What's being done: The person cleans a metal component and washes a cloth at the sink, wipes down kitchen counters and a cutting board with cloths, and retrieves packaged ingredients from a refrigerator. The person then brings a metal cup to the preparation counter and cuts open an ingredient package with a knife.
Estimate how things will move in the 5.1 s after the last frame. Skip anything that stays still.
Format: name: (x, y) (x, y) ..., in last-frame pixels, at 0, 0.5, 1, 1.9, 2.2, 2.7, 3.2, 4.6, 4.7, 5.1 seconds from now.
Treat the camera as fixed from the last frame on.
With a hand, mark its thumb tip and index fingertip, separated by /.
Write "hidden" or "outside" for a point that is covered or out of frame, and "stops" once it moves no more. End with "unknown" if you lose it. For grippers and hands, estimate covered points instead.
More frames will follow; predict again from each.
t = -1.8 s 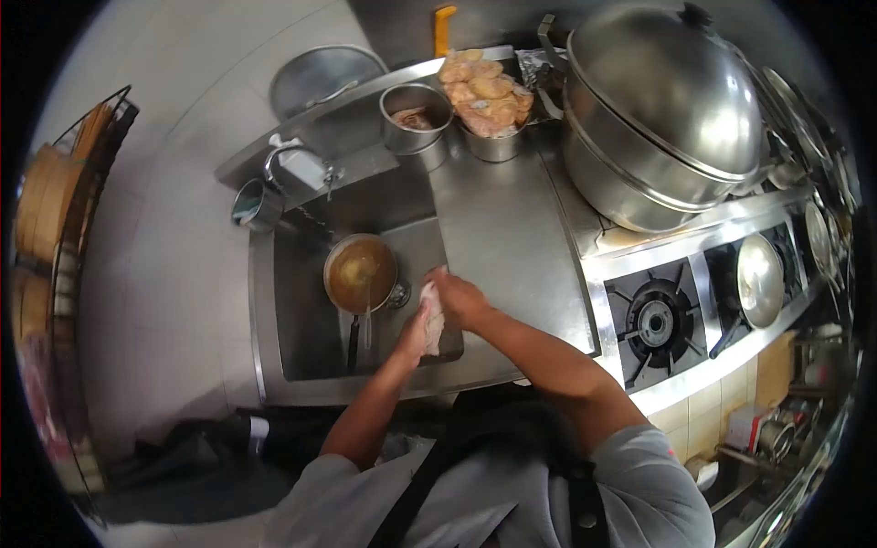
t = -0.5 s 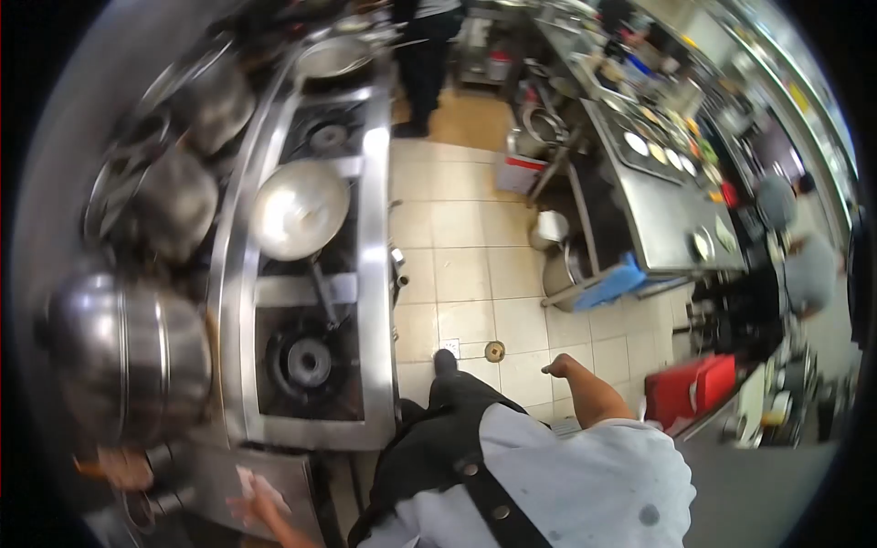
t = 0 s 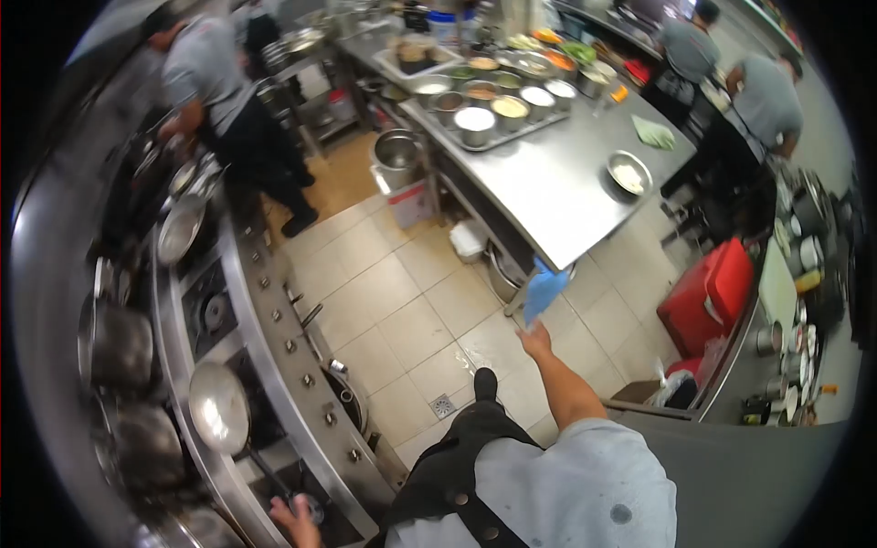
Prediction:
left hand: (301, 498)/(278, 503) (514, 268)/(509, 281) (543, 263)/(542, 272) (461, 135)/(439, 129) outside outside (540, 517)/(540, 511) (579, 432)/(581, 419) (585, 428)/(585, 417) (602, 411)/(602, 399)
right hand: (516, 329)/(531, 320) (536, 304)/(537, 313) (553, 257)/(553, 264) (400, 324)/(391, 321) (357, 357)/(356, 349) unknown

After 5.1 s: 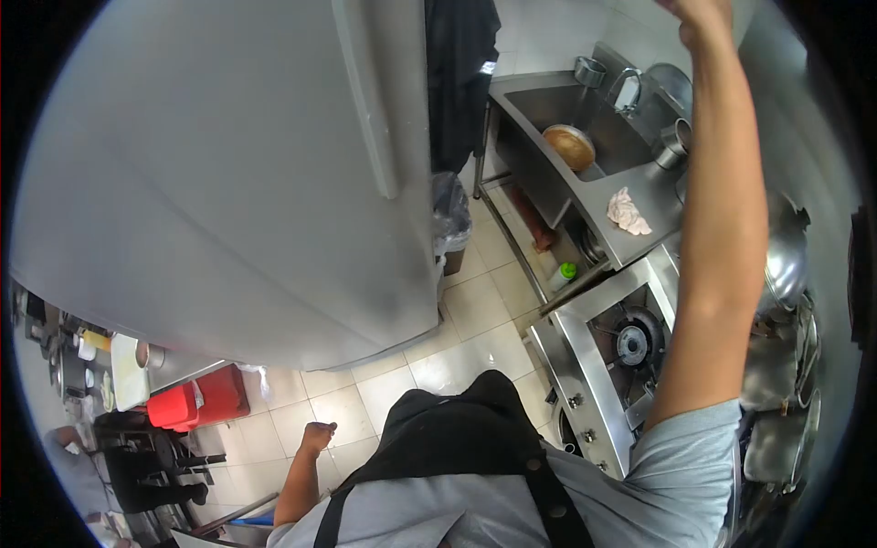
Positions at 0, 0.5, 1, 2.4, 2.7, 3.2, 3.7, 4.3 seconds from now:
small rectangular metal grease cup: hidden (494, 136) (441, 161) (450, 196) (511, 159) (619, 216) (613, 296) (602, 244)
left hand: (334, 421)/(332, 432) (337, 448)/(336, 450) (378, 497)/(377, 495) (367, 443)/(372, 451) (362, 394)/(363, 397) (404, 358)/(407, 348) (553, 301)/(552, 277) (608, 248)/(605, 226)
right hand: outside (482, 141)/(505, 126) (443, 168)/(446, 154) (453, 193)/(457, 188) (519, 171)/(518, 150) (616, 238)/(629, 209) (614, 318)/(625, 286) (622, 222)/(609, 225)

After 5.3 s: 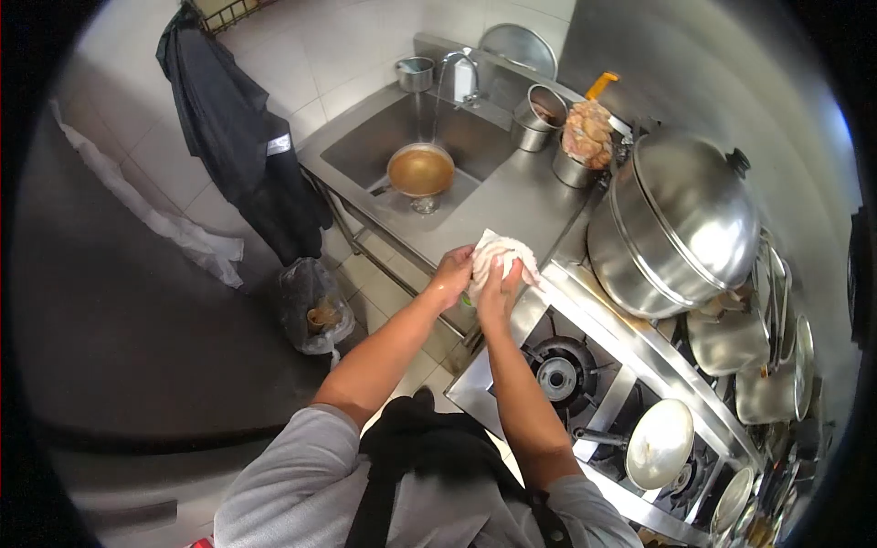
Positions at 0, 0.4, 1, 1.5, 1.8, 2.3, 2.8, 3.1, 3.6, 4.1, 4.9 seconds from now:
white-pink cloth: (503, 259) (506, 298) (492, 306) (629, 313) hidden hidden hidden hidden hidden hidden hidden
small rectangular metal grease cup: (476, 267) (507, 270) (468, 268) (610, 297) hidden hidden hidden hidden hidden hidden hidden
left hand: (483, 249)/(488, 248) (504, 287)/(509, 239) (477, 295)/(465, 245) (608, 371)/(591, 231) unknown
right hand: (499, 258)/(513, 252) (521, 260)/(498, 250) (523, 268)/(495, 260) (608, 357)/(638, 293) unknown

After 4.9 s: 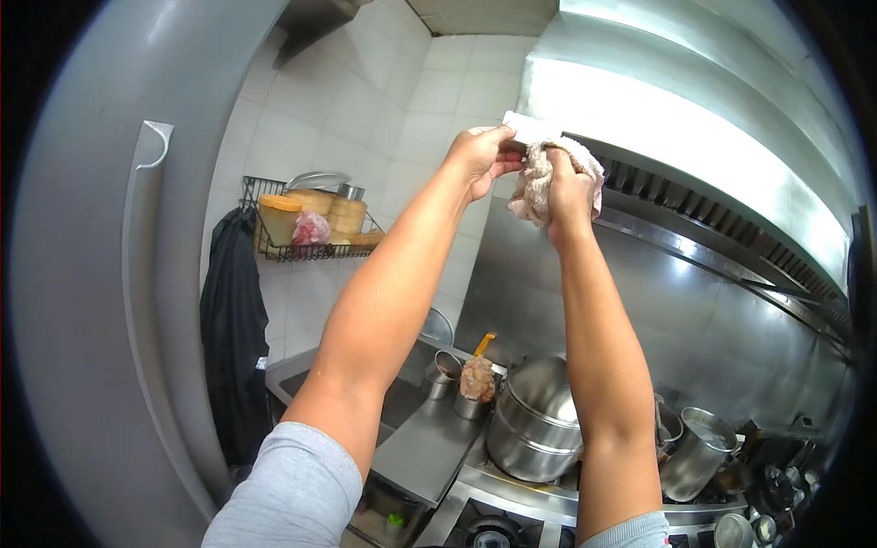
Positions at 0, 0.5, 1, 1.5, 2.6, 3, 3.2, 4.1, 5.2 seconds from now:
white-pink cloth: (555, 175) (555, 180) (564, 177) (564, 174) (570, 164) (557, 159) (570, 167) stops
small rectangular metal grease cup: (530, 130) (530, 140) (536, 136) (534, 134) (532, 122) (526, 129) (536, 126) (559, 131) (545, 133)
right hand: (553, 146)/(545, 148) (537, 164)/(531, 163) (550, 157)/(545, 155) (553, 154)/(546, 155) (555, 129)/(547, 142) (548, 138)/(543, 148) (551, 144)/(542, 144) (563, 155)/(549, 152) (553, 151)/(544, 153)

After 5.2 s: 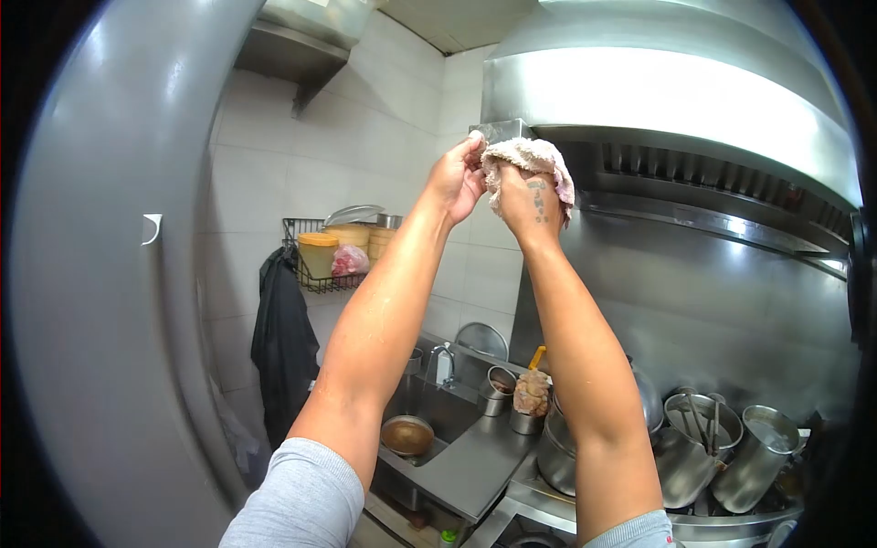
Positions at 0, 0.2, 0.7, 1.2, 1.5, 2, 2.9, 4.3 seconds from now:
white-pink cloth: (529, 167) (530, 172) (567, 152) (468, 119) (430, 228) (453, 181) (458, 185) (467, 444)
left hand: (473, 130)/(487, 135) (480, 136)/(491, 143) (456, 153)/(482, 166) (403, 259)/(432, 271) (372, 297)/(395, 305) (383, 355)/(394, 360) (384, 390)/(390, 392) (423, 403)/(425, 410)
right hand: (503, 149)/(506, 153) (507, 156)/(508, 161) (519, 146)/(521, 140) (451, 117)/(468, 109) (419, 217)/(422, 210) (452, 165)/(454, 156) (447, 184)/(444, 171) (467, 440)/(463, 432)

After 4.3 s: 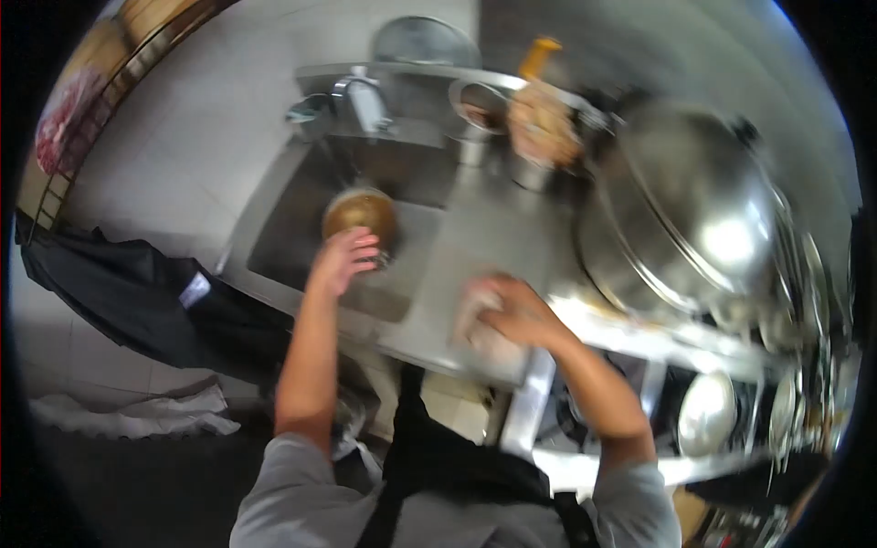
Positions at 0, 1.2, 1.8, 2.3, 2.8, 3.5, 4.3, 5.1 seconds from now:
white-pink cloth: (489, 323) (373, 170) (387, 167) (392, 174) (384, 153) (386, 148) (379, 260) (378, 260)
curved chrome faucet spout: (356, 86) (361, 95) (377, 95) stops
left hand: (357, 226)/(368, 229) (356, 94)/(362, 93) (388, 146)/(397, 150) (386, 151)/(396, 158) (385, 158)/(389, 143) (376, 135)/(382, 129) (385, 271)/(386, 268) (378, 275)/(376, 274)
right hand: (487, 312)/(470, 291) (374, 147)/(385, 148) (391, 127)/(398, 139) (387, 140)/(391, 142) (377, 132)/(383, 131) (380, 143)/(383, 144) (388, 271)/(391, 268) (394, 261)/(399, 256)

